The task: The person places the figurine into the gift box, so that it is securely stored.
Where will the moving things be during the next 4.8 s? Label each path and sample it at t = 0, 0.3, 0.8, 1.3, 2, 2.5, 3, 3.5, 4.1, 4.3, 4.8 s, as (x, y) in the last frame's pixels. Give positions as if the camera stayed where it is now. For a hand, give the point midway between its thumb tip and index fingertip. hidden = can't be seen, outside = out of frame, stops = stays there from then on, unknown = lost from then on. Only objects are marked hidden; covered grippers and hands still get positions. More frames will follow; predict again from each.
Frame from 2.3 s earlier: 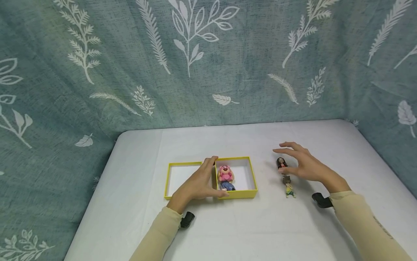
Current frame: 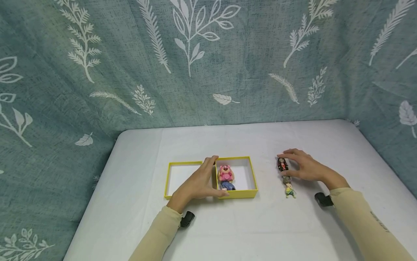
black-haired girl figurine: (283, 165) (284, 165) (284, 165) (285, 165) (283, 162) (282, 163) (276, 161) (265, 161) (256, 160) (250, 161) (239, 169)
right hand: (282, 164) (282, 163) (282, 164) (283, 164) (282, 162) (281, 161) (275, 160) (264, 161) (256, 159) (250, 162) (239, 169)

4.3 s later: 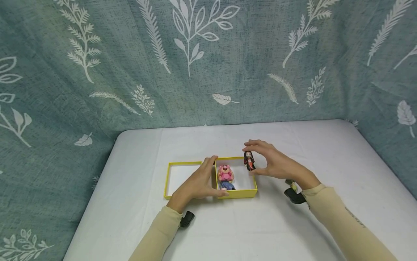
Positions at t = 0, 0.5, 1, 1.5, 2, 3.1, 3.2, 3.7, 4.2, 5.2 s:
black-haired girl figurine: (250, 161) (239, 169) (237, 171) stops
right hand: (250, 161) (239, 169) (238, 171) stops

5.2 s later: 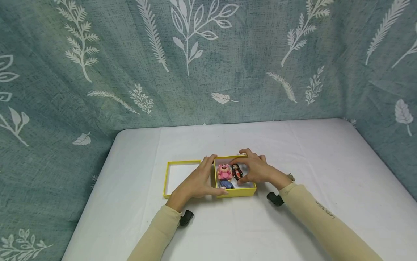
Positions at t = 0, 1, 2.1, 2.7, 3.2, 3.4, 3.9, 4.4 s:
right hand: (237, 172) (237, 173) (237, 173) (237, 173) (236, 172) (236, 171) (239, 169) (249, 168)

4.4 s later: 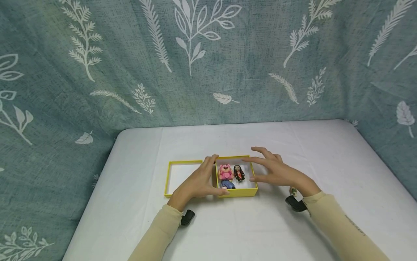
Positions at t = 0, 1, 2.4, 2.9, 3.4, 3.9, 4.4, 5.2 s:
gray-headed figurine in green and yellow: (294, 190) (294, 190) (293, 184) (292, 183) (291, 184) (291, 182) (291, 181) (286, 177)
right hand: (250, 168) (284, 179) (293, 183) (293, 183) (291, 184) (291, 183) (291, 182) (286, 178)

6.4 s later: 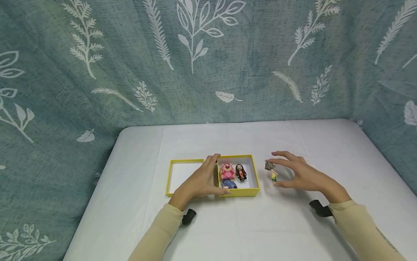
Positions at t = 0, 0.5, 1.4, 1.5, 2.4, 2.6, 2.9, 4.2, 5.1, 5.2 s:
gray-headed figurine in green and yellow: (272, 171) (266, 168) (253, 169) (252, 169) (246, 174) (247, 174) (247, 174) (244, 179) stops
right hand: (272, 172) (267, 168) (254, 170) (254, 170) (248, 174) (248, 174) (248, 174) (246, 178) stops

